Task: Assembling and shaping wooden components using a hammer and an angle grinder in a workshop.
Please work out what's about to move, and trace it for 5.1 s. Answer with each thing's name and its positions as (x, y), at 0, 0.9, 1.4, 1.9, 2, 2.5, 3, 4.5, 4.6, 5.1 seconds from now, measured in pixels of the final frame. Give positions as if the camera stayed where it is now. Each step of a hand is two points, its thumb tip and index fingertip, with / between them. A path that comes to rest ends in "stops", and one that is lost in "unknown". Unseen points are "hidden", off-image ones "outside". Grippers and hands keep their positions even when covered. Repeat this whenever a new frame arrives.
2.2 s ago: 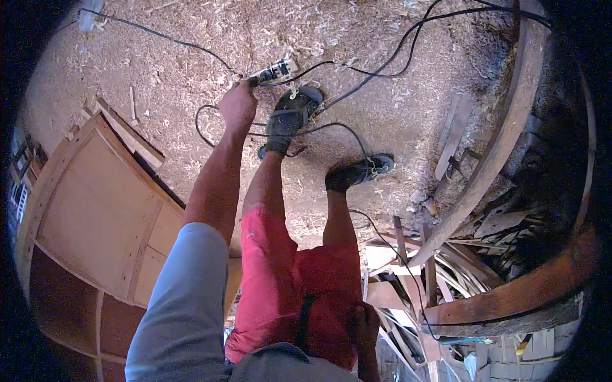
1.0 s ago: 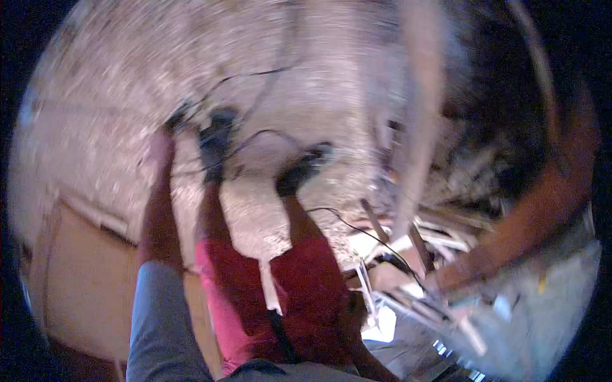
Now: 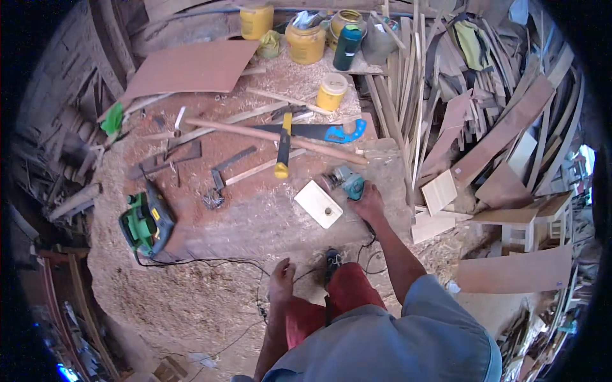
teal angle grinder: (352, 185) (410, 241) (423, 245) (419, 243) (417, 245) (460, 224) (444, 188) (346, 242) (347, 228) (396, 246)
black grinder power cord: (363, 248) hidden hidden hidden hidden (347, 285) (320, 370) hidden hidden hidden
left hand: (293, 267)/(289, 262) (412, 241)/(404, 244) (427, 240)/(422, 250) (392, 235)/(387, 243) (400, 255)/(394, 264) (307, 297)/(301, 288) outside (344, 211)/(353, 225) (349, 203)/(356, 216) (393, 269)/(384, 285)
right hand: (355, 198)/(362, 185) (404, 246)/(397, 240) (414, 245)/(412, 244) (423, 238)/(411, 243) (427, 238)/(414, 241) (475, 210)/(462, 202) (454, 167)/(436, 164) (344, 218)/(342, 217) (354, 211)/(350, 211) (414, 231)/(398, 235)

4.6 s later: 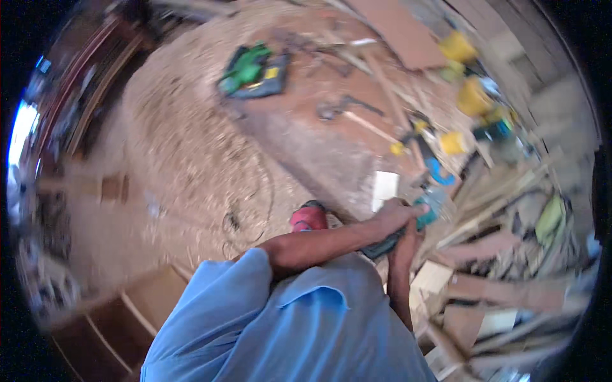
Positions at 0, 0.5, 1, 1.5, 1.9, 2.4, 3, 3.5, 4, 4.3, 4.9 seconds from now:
teal angle grinder: (411, 222) (421, 263) (416, 234) (430, 232) (425, 224) (413, 222) stops
black grinder power cord: hidden hidden (366, 249) (308, 286) (178, 271) (168, 193) (169, 143) (231, 206) (278, 228) (252, 224) (278, 228)
left hand: (423, 210)/(413, 222) (405, 275)/(383, 281) (352, 262)/(349, 249) (127, 247)/(123, 238) (40, 213)/(40, 203) unknown
right hand: (414, 218)/(408, 216) (428, 269)/(416, 262) (410, 236)/(405, 235) (431, 222)/(426, 223) (427, 213)/(420, 214) (416, 214)/(412, 215) (408, 206)/(407, 209) (379, 187)/(391, 184) (285, 211)/(294, 200) (235, 234)/(240, 228) (232, 225)/(236, 222)

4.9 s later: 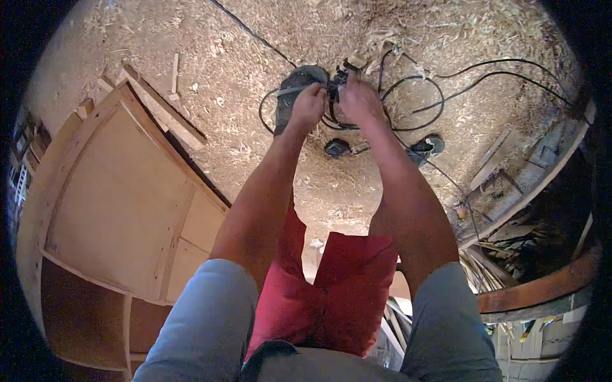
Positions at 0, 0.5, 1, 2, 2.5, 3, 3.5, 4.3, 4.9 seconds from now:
teal angle grinder: (479, 323) (479, 323) (479, 323) (479, 323) (479, 323) (462, 351) (465, 362) (423, 361) (420, 352)
long round wooden stick: (542, 304) (542, 304) (542, 304) (542, 304) (542, 304) (542, 304) (542, 304) (542, 293) (533, 327)
power strip: (340, 78) (343, 75) (344, 72) (345, 54) (345, 54) hidden hidden hidden hidden
black grinder power cord: (397, 137) (391, 137) (414, 154) (461, 211) (461, 211) hidden hidden hidden hidden
left hand: (322, 90)/(322, 93) (329, 98)/(324, 112) (333, 88)/(325, 99) (322, 30)/(314, 15) (509, 286)/(508, 266) (464, 365)/(468, 354) (467, 357)/(464, 349) (523, 288)/(528, 285) (524, 328)/(527, 325)
right hand: (342, 85)/(350, 80) (334, 86)/(340, 95) (382, 107)/(388, 110) (420, 281)/(426, 273) (473, 320)/(471, 314) (464, 347)/(467, 338) (467, 358)/(467, 349) (425, 353)/(421, 349) (421, 345)/(417, 341)

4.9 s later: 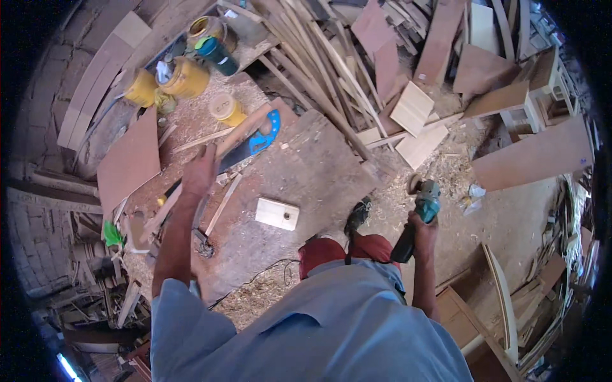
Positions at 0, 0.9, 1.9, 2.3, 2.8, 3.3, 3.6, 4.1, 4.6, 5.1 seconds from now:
teal angle grinder: (420, 216) (396, 203) (371, 199) (366, 197) (362, 198) (364, 196) (363, 195) (361, 195) (362, 197) (366, 200)
long round wooden stick: (203, 170) (299, 198) (294, 197) (284, 192) (285, 185) (287, 186) (286, 196) (282, 199) stops
left hand: (219, 161)/(213, 150) (324, 197)/(318, 186) (319, 193)/(310, 186) (318, 188)/(306, 181) (316, 187)/(304, 179) (317, 187)/(304, 178) (312, 193)/(304, 184) (303, 196)/(304, 185) (308, 198)/(310, 184) (309, 197)/(305, 189)
right hand: (413, 213)/(418, 212) (386, 219)/(400, 212) (364, 217)/(379, 210) (362, 215)/(375, 208) (357, 217)/(372, 210) (355, 215)/(370, 206) (354, 214)/(370, 207) (356, 214)/(372, 210) (359, 214)/(375, 210) (359, 219)/(374, 214)

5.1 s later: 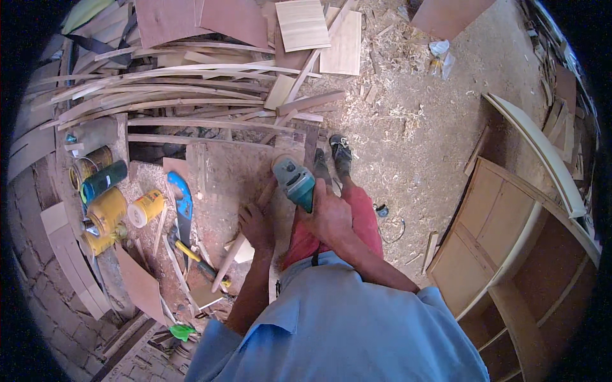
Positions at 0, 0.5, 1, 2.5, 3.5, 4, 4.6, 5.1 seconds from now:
left hand: (260, 209)/(251, 206) (263, 211)/(254, 211) (260, 214)/(253, 212) (279, 209)/(266, 217) (279, 211)/(265, 214) (272, 215)/(258, 208) (270, 212)/(262, 204) (262, 208)/(260, 200)
right hand: (307, 208)/(319, 192) (313, 213)/(323, 191) (314, 211)/(325, 192) (319, 208)/(326, 187) (317, 208)/(326, 187) (315, 213)/(326, 192) (311, 218)/(324, 197) (308, 217)/(318, 195)

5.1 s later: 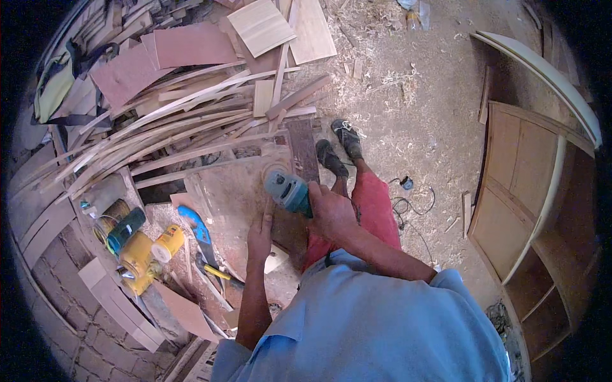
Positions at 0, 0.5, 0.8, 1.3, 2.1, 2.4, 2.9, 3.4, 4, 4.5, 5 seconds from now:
teal angle grinder: (291, 193) (289, 189) (288, 192) (290, 190) (289, 188) (288, 190) (283, 193) (284, 190) (282, 182) (282, 194) (294, 189)
long round wooden stick: (263, 232) (260, 229) (258, 231) (255, 232) (252, 229) (251, 229) (251, 233) (247, 234) (241, 233) (242, 240) (253, 240)
left hand: (267, 218)/(266, 209) (261, 218)/(265, 218) (263, 220)/(264, 218) (251, 212)/(261, 224) (246, 207)/(255, 221) (245, 206)/(256, 222) (242, 206)/(255, 222) (238, 206)/(253, 224) (239, 206)/(250, 224) (244, 207)/(243, 215) (251, 212)/(248, 211)
right hand: (309, 217)/(313, 193) (308, 217)/(312, 193) (306, 219)/(310, 196) (301, 213)/(309, 192) (301, 212)/(308, 191) (299, 212)/(307, 192) (295, 213)/(302, 190) (294, 211)/(301, 190) (291, 208)/(299, 185) (299, 212)/(303, 189) (308, 216)/(313, 193)

